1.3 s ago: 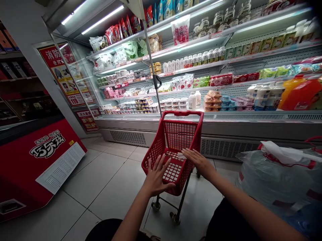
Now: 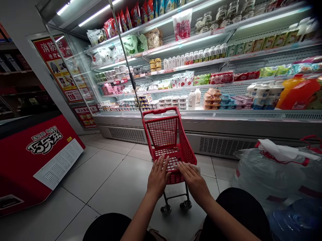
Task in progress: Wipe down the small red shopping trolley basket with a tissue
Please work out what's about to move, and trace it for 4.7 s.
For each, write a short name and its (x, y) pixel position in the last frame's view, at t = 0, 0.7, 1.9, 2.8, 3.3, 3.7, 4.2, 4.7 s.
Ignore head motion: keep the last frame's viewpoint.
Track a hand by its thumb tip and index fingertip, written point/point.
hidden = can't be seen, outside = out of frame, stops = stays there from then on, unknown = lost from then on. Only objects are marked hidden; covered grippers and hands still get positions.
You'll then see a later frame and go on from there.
small red shopping trolley: (167, 144) (170, 144) (171, 146) (172, 148) (173, 148) (171, 150) stops
white tissue: (193, 168) (200, 165) (206, 160) (206, 155) (196, 154) (205, 153) (190, 153) (212, 154)
left hand: (170, 171)/(170, 158) (176, 174)/(178, 159) (177, 166)/(183, 149) (168, 162)/(174, 145) (176, 166)/(176, 147) (172, 167)/(175, 148) (175, 166)/(176, 147) (167, 164)/(172, 147)
right hand: (188, 176)/(177, 165) (195, 173)/(185, 159) (208, 169)/(199, 156) (207, 164)/(199, 151) (191, 160)/(183, 148) (205, 162)/(196, 150) (186, 160)/(178, 147) (214, 162)/(205, 150)

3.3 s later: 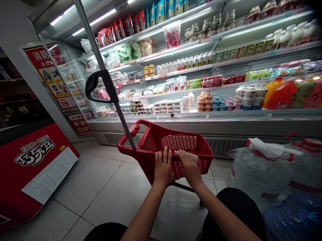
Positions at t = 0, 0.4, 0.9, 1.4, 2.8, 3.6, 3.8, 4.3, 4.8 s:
white tissue: (190, 157) (199, 155) (185, 156) (206, 155) (200, 153) (199, 152) (186, 154) (177, 154) (169, 155)
left hand: (172, 169)/(171, 151) (168, 171)/(171, 152) (171, 170)/(171, 151) (163, 168)/(167, 151) (167, 168)/(168, 149) (157, 165)/(162, 150) (159, 167)/(162, 150) (155, 168)/(159, 149) (161, 163)/(163, 148)
right hand: (186, 163)/(178, 151) (199, 164)/(190, 153) (181, 163)/(173, 150) (208, 163)/(199, 152) (197, 159)/(189, 149) (198, 159)/(190, 148) (184, 162)/(176, 149) (178, 163)/(168, 153) (161, 162)/(156, 150)

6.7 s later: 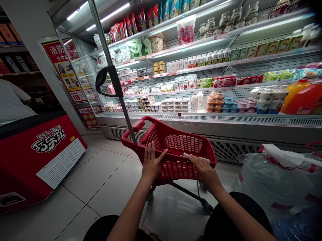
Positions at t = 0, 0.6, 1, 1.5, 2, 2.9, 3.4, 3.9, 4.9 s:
small red shopping trolley: (170, 151) (168, 149) (164, 148) (161, 149) (160, 151) (155, 154) (158, 152) (161, 152) (166, 151)
white tissue: (199, 159) (196, 161) (180, 166) (188, 164) (184, 165) (171, 160) (162, 166) (162, 163) (165, 155)
left hand: (157, 163)/(167, 149) (173, 165)/(172, 150) (177, 159)/(163, 149) (171, 166)/(162, 152) (158, 164)/(154, 152) (170, 181)/(166, 161) (166, 180)/(156, 159) (163, 176)/(157, 160) (158, 173)/(156, 158)
right hand: (201, 168)/(189, 155) (205, 174)/(194, 159) (190, 179)/(179, 166) (202, 170)/(189, 163) (197, 174)/(184, 166) (176, 160)/(168, 159) (165, 178)/(155, 174) (171, 169)/(160, 162) (177, 159)/(166, 153)

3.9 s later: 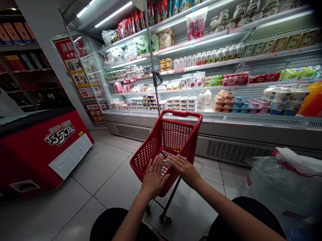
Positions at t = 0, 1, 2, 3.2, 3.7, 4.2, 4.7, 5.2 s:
small red shopping trolley: (168, 150) (172, 149) (175, 149) (176, 149) (177, 149) (178, 148) (179, 148) (174, 147)
white tissue: (168, 161) (171, 153) (190, 143) (195, 142) (176, 155) (179, 151) (194, 141) (185, 142)
left hand: (169, 174)/(163, 157) (164, 171)/(163, 155) (166, 171)/(164, 155) (167, 173)/(170, 160) (170, 174)/(171, 159) (174, 173)/(175, 157) (175, 173)/(172, 155) (178, 173)/(175, 155)
right hand: (177, 167)/(167, 160) (183, 158)/(172, 152) (198, 150)/(188, 141) (206, 149)/(195, 141) (188, 164)/(177, 155) (187, 160)/(179, 150) (207, 149)/(196, 140) (193, 149)/(184, 141)

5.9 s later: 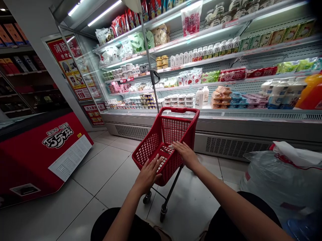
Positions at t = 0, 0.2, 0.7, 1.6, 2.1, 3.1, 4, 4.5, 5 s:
small red shopping trolley: (166, 144) (166, 144) (168, 143) (172, 141) (173, 141) (175, 141) (179, 143) (175, 145) (174, 148)
white tissue: (172, 146) (167, 156) (179, 153) (189, 159) (189, 164) (195, 164) (202, 161) (209, 162) (197, 159)
left hand: (161, 173)/(163, 158) (164, 171)/(165, 156) (161, 169)/(162, 156) (170, 167)/(173, 155) (174, 169)/(175, 155) (183, 175)/(183, 158) (184, 168)/(191, 152) (172, 163)/(175, 147) (171, 168)/(176, 151)
right hand: (181, 152)/(171, 145) (174, 165)/(162, 157) (190, 157)/(178, 150) (203, 170)/(189, 159) (184, 172)/(174, 161) (194, 174)/(183, 162) (215, 178)/(202, 164) (220, 178)/(211, 164) (192, 166)/(184, 154)

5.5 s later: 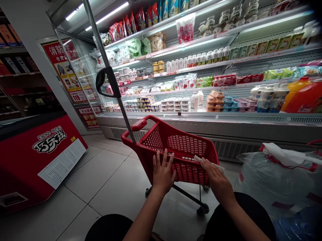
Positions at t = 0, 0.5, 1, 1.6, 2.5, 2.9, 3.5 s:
white tissue: (210, 164) (196, 160) (211, 162) (207, 162) (215, 162) (210, 161) (212, 160)
left hand: (176, 170)/(174, 154) (183, 172)/(176, 153) (185, 172)/(180, 155) (176, 171)/(180, 156) (176, 171)/(180, 155) (177, 171)/(182, 156) (169, 167)/(177, 154)
right hand: (211, 175)/(202, 162) (192, 169)/(184, 156) (209, 171)/(201, 157) (208, 173)/(198, 159) (216, 172)/(208, 159) (206, 169)/(197, 156) (212, 171)/(203, 158)

